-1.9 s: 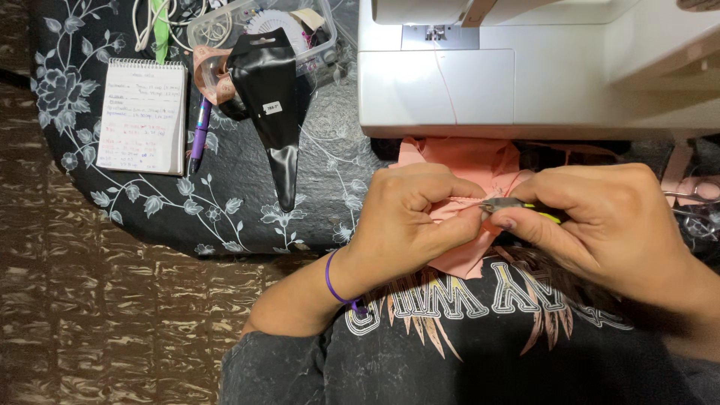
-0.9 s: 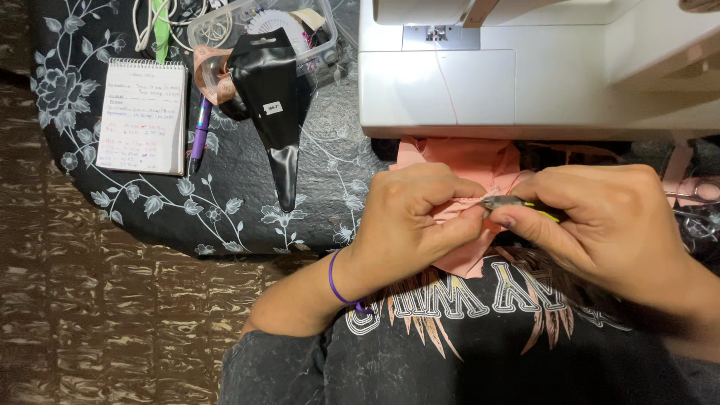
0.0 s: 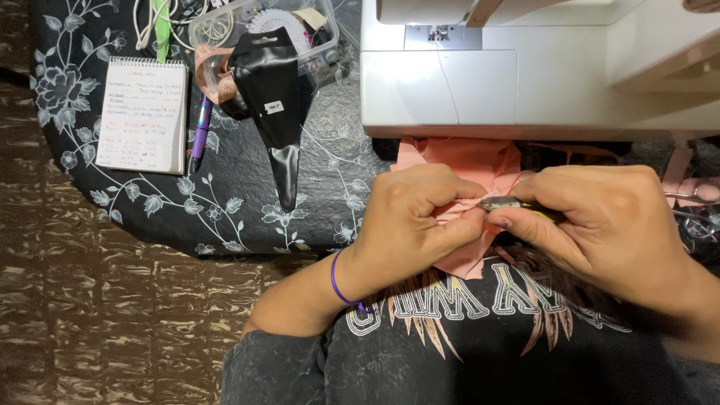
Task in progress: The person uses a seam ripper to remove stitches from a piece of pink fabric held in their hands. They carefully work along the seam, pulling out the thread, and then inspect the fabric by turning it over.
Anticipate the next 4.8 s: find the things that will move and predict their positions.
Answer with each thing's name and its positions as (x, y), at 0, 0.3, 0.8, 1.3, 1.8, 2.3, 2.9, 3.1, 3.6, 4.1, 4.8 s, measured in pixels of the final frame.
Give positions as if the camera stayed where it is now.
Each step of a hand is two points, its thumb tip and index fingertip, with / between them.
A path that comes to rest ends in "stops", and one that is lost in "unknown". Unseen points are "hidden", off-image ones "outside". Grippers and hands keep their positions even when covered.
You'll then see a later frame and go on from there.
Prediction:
yellow-handled thread snips: (520, 205) (519, 205) (520, 205) (518, 203) (518, 204) (515, 203) (520, 198) (529, 200) (505, 228) (536, 191) (527, 201)
left hand: (480, 209)/(481, 205) (483, 209)/(482, 205) (477, 209)/(481, 205) (482, 210)/(483, 197) (479, 209)/(482, 198) (489, 214)/(487, 199) (479, 203)/(483, 203) (482, 202)/(485, 183) (469, 208)/(454, 182) (481, 196)/(450, 179) (479, 199)/(436, 186)
right hand: (497, 222)/(499, 197) (496, 218)/(507, 209) (498, 221)/(502, 200) (493, 219)/(499, 202) (498, 221)/(505, 204) (491, 221)/(497, 204) (500, 216)/(501, 207) (498, 232)/(503, 190) (486, 231)/(478, 190) (508, 199)/(497, 193) (486, 206)/(489, 186)

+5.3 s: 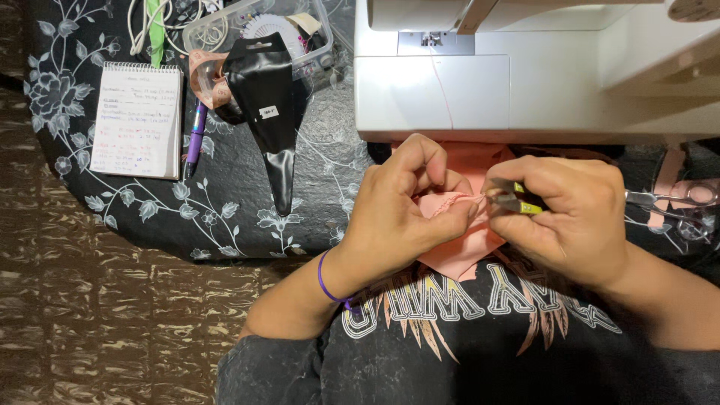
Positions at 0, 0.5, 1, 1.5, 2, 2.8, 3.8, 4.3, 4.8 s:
yellow-handled thread snips: (521, 199) (526, 214) (511, 202) stops
left hand: (472, 205)/(434, 186) (463, 197)/(418, 181) (467, 202)/(420, 189) stops
right hand: (487, 210)/(492, 186) (502, 232)/(506, 204) (490, 216)/(503, 197) (486, 213)/(500, 196) (485, 214)/(506, 197) (481, 211)/(512, 199) stops

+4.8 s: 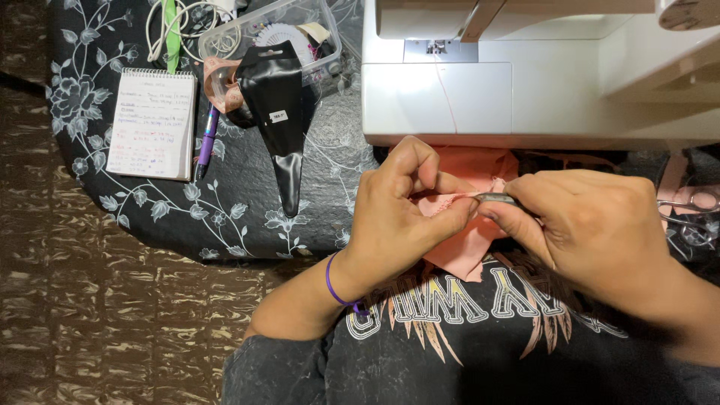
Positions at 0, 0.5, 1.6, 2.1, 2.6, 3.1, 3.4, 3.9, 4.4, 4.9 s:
right hand: (486, 209)/(518, 203) (481, 207)/(523, 205) (482, 210)/(528, 209) (476, 208)/(513, 199) (478, 213)/(509, 194) (471, 211)/(503, 196) (477, 204)/(516, 195) (478, 205)/(511, 192) (475, 207)/(507, 196) (477, 208)/(516, 201)

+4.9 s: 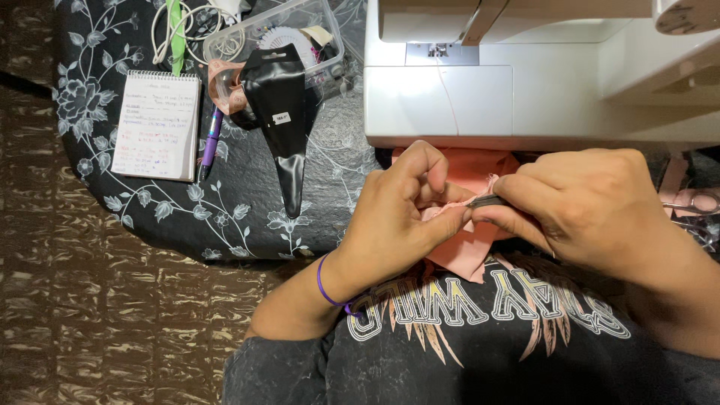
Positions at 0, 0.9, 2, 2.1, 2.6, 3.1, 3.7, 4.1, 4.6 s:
yellow-handled thread snips: (502, 200) (493, 228) (499, 204) (497, 204) (497, 203) (496, 202) (497, 199) stops
left hand: (468, 204)/(432, 193) (462, 207)/(435, 176) (464, 198)/(470, 192) (464, 199)/(469, 193) (464, 203)/(467, 199) (465, 205)/(469, 201) (469, 203)/(473, 198) (468, 200)/(476, 199) (483, 201)/(487, 206)
right hand: (478, 210)/(517, 203) (489, 187)/(479, 186) (490, 219)/(495, 201) (485, 218)/(491, 202) (482, 215)/(492, 195) (482, 212)/(490, 187) (485, 206)/(505, 203) (483, 212)/(506, 197) (485, 208)/(502, 195)

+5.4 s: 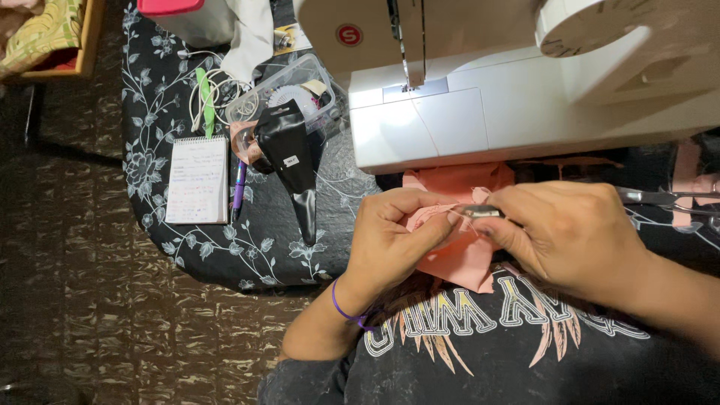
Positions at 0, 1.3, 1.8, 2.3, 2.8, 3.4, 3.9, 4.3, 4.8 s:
pink fabric piece: (459, 227) (455, 224) (444, 225) (445, 225) (444, 226) (446, 226) (455, 227) (458, 228) (438, 223)
yellow-handled thread snips: (489, 211) (506, 209) (480, 236) (509, 225) (534, 218) (540, 214) (622, 169) (583, 168) (532, 202)
left hand: (451, 214)/(462, 204) (440, 210)/(454, 235) (434, 207)/(413, 245) (428, 208)/(407, 245) (423, 205)/(391, 238) (422, 209)/(395, 245) (442, 229)/(449, 206) (446, 219)/(452, 225) (389, 203)/(398, 205)
right hand: (480, 227)/(492, 209) (489, 211)/(468, 196) (459, 239)/(452, 196) (481, 227)/(484, 200) (492, 218)/(491, 187) (514, 195)/(510, 188) (589, 165)/(588, 166) (558, 174)/(548, 176) (534, 167)/(515, 163)

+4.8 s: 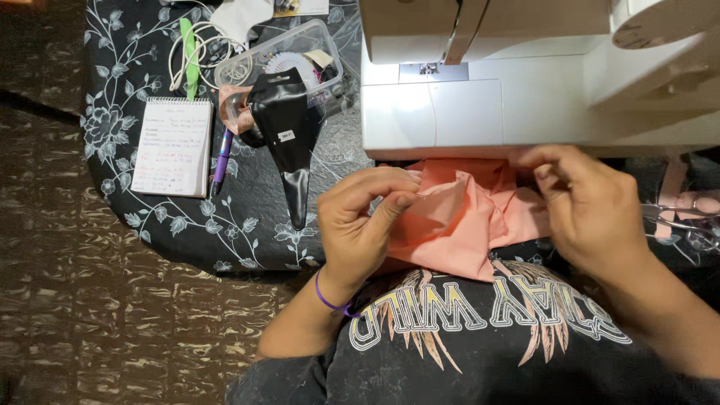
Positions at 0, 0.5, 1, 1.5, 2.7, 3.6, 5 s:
pink fabric piece: (457, 217) (449, 218) (441, 218) (442, 220) (450, 226) (425, 200) (458, 219)
yellow-handled thread snips: (553, 204) (504, 229) (504, 233) (542, 225) (565, 208) (578, 172) (540, 169)
left hand: (408, 192)/(413, 195) (419, 241)/(436, 238) (431, 243)/(421, 230) (415, 215)/(416, 212) (402, 212)/(395, 207) (290, 110)/(303, 118) (483, 205)/(479, 152)
right hand: (545, 169)/(524, 164) (472, 206)/(467, 192) (458, 234)/(462, 198) (492, 219)/(485, 211) (504, 220)/(506, 176) (534, 189)/(525, 181) (489, 179)/(486, 194)

